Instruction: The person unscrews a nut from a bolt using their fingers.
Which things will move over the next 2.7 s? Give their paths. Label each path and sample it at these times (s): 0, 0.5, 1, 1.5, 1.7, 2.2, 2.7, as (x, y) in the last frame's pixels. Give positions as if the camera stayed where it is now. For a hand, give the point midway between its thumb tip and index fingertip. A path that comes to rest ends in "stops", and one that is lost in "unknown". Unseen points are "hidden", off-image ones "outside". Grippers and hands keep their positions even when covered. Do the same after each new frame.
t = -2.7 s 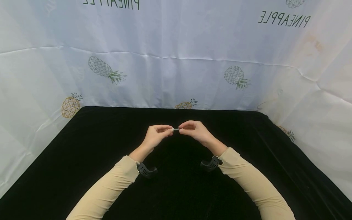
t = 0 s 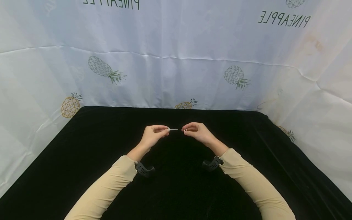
silver metal bolt: (173, 130) (170, 130) (169, 133) (168, 135) (168, 136) (168, 138) (168, 140)
small silver hex nut: (185, 130) (188, 132) (189, 134) (190, 137) stops
left hand: (168, 130) (165, 131) (163, 134) (163, 135) (163, 136) stops
right hand: (183, 131) (187, 134) (189, 136) (189, 139) stops

